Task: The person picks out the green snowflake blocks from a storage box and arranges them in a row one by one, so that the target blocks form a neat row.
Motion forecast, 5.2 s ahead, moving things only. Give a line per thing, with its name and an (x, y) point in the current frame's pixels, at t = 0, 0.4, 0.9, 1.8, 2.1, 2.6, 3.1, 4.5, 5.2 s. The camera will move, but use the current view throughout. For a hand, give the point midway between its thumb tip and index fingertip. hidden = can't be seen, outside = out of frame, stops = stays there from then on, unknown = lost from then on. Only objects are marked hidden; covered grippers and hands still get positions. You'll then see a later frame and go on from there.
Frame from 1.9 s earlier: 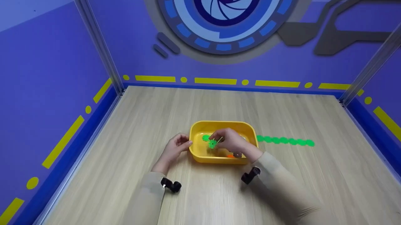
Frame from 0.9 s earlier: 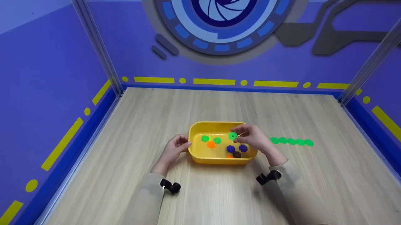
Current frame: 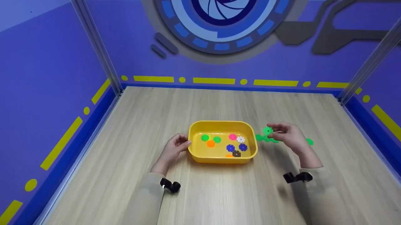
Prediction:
green snowflake block: (268, 131) (284, 130) (304, 132) (319, 141) stops
right hand: (270, 132) (286, 131) (304, 133) (323, 141) (322, 141) (324, 140) (325, 139) (290, 124) (265, 125)

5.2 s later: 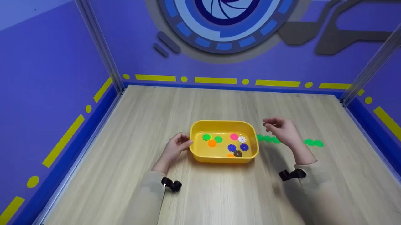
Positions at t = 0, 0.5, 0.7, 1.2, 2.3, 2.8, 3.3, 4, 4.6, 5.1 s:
green snowflake block: (218, 139) (218, 139) (218, 139) (218, 139) (221, 142) (222, 143) (225, 142) (233, 139) (245, 136) (261, 135)
right hand: (266, 125) (243, 130) (235, 133) (224, 137) (222, 145) (225, 143) (228, 142) (236, 139) (249, 137) (264, 134)

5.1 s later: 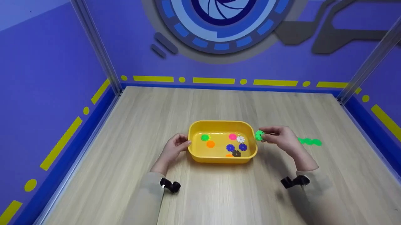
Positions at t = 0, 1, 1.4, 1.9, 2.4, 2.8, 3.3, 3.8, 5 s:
green snowflake block: (259, 135) (298, 132) (312, 133) (322, 137) (326, 141) stops
right hand: (262, 134) (301, 131) (313, 133) (323, 138) (331, 143) (331, 143) (334, 141) (326, 135) (266, 122)

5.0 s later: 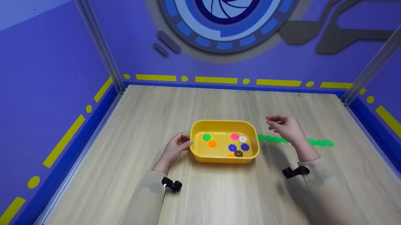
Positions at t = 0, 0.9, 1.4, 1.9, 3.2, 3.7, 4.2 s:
green snowflake block: (207, 137) (207, 137) (207, 137) (207, 137) (214, 141) (228, 134) (246, 133)
right hand: (269, 122) (236, 127) (219, 134) (211, 139) (218, 143) (230, 134) (250, 132)

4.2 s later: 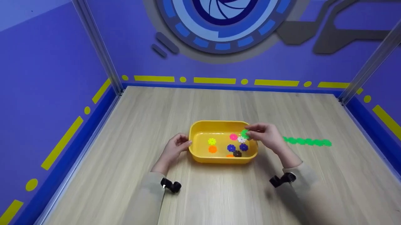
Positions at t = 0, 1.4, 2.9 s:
green snowflake block: (245, 134) (315, 134) (336, 143)
right hand: (248, 132) (317, 134) (342, 142)

